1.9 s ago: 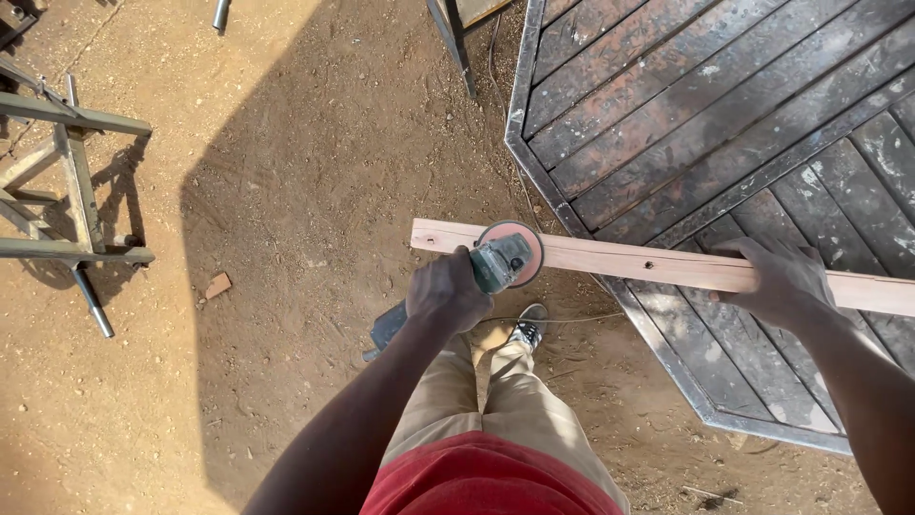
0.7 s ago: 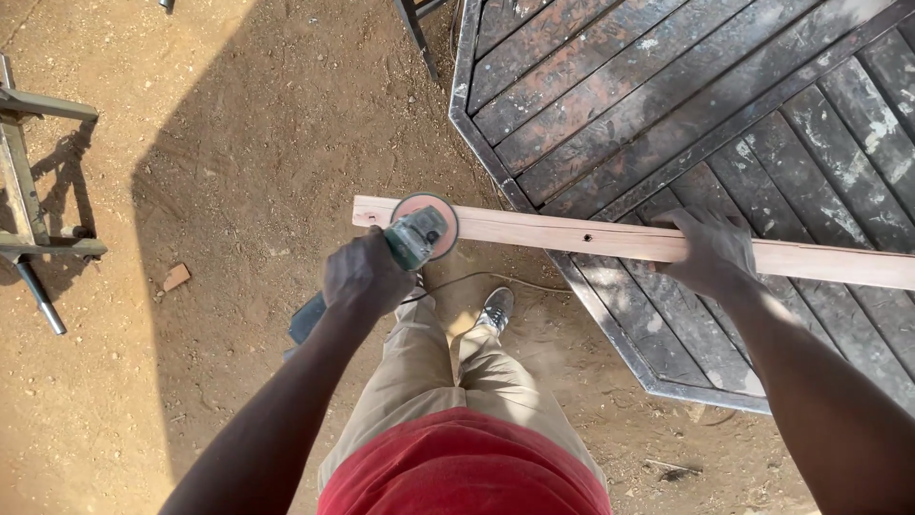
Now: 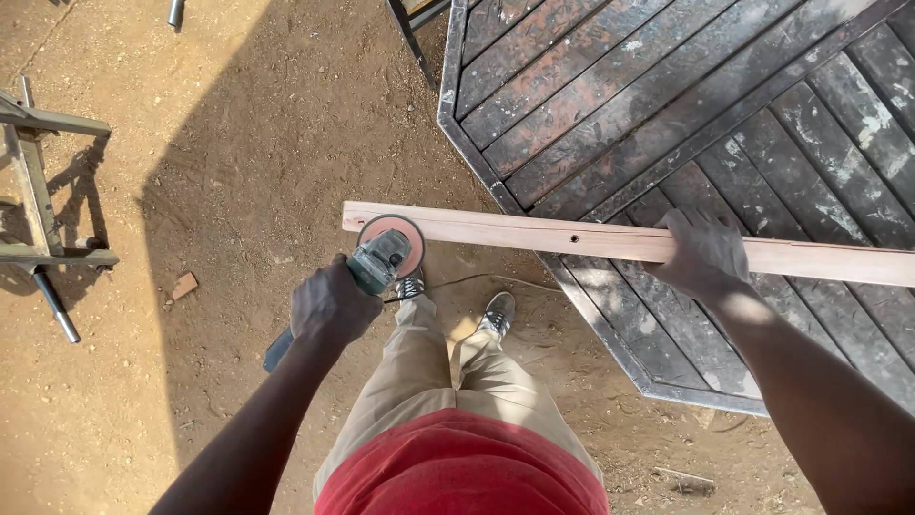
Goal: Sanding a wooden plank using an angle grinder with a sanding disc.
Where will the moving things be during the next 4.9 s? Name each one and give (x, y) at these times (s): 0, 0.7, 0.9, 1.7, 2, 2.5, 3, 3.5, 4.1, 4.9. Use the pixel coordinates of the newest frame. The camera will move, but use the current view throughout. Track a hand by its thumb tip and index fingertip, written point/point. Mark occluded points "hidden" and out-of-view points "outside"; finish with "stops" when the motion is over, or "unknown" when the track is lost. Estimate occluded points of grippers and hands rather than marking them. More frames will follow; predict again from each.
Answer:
angle grinder with sanding disc: (357, 278) (401, 290) (407, 291) (392, 283) (542, 276) (431, 264) (501, 267) (611, 277) (564, 279) (492, 271)
left hand: (376, 299)/(357, 282) (421, 307)/(403, 294) (422, 308)/(403, 293) (409, 302)/(390, 282) (542, 291)/(531, 264) (441, 284)/(425, 268) (507, 276)/(492, 260) (616, 277)/(606, 263) (562, 288)/(552, 267) (501, 283)/(482, 271)
right hand: (648, 271)/(664, 232) (644, 271)/(666, 232) (649, 270)/(668, 234) (710, 282)/(727, 244) (708, 280)/(735, 241) (706, 285)/(732, 243) (712, 283)/(732, 247) stops

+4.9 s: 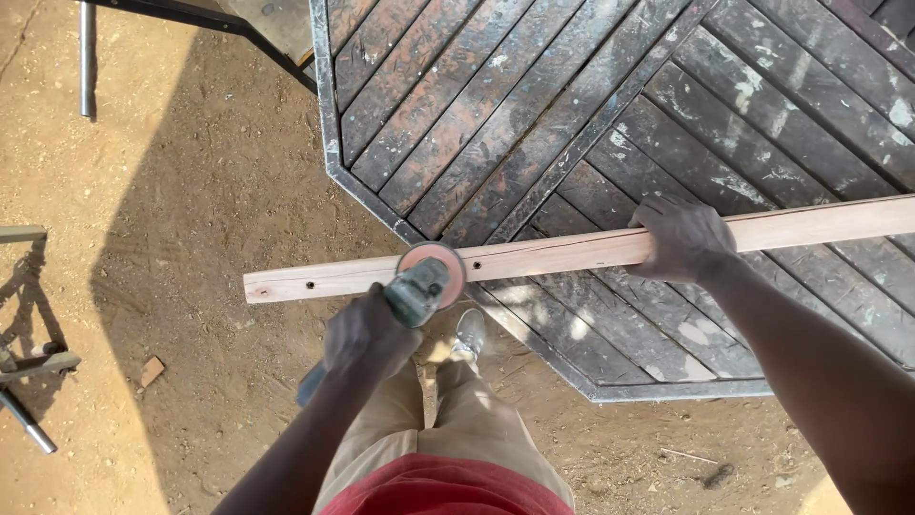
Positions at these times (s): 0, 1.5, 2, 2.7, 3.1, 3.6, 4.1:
angle grinder with sanding disc: (395, 310) (455, 313) (618, 299) (675, 286) (553, 313) (692, 304) (687, 300)
left hand: (404, 322)/(388, 312) (485, 336)/(465, 307) (625, 314)/(597, 269) (674, 297)/(658, 276) (583, 339)/(548, 323) (715, 325)/(677, 302) (704, 317)/(672, 298)
right hand: (635, 267)/(644, 231) (802, 254)/(783, 193) (800, 253)/(789, 202) (801, 253)/(798, 205) (806, 247)/(806, 211) stops

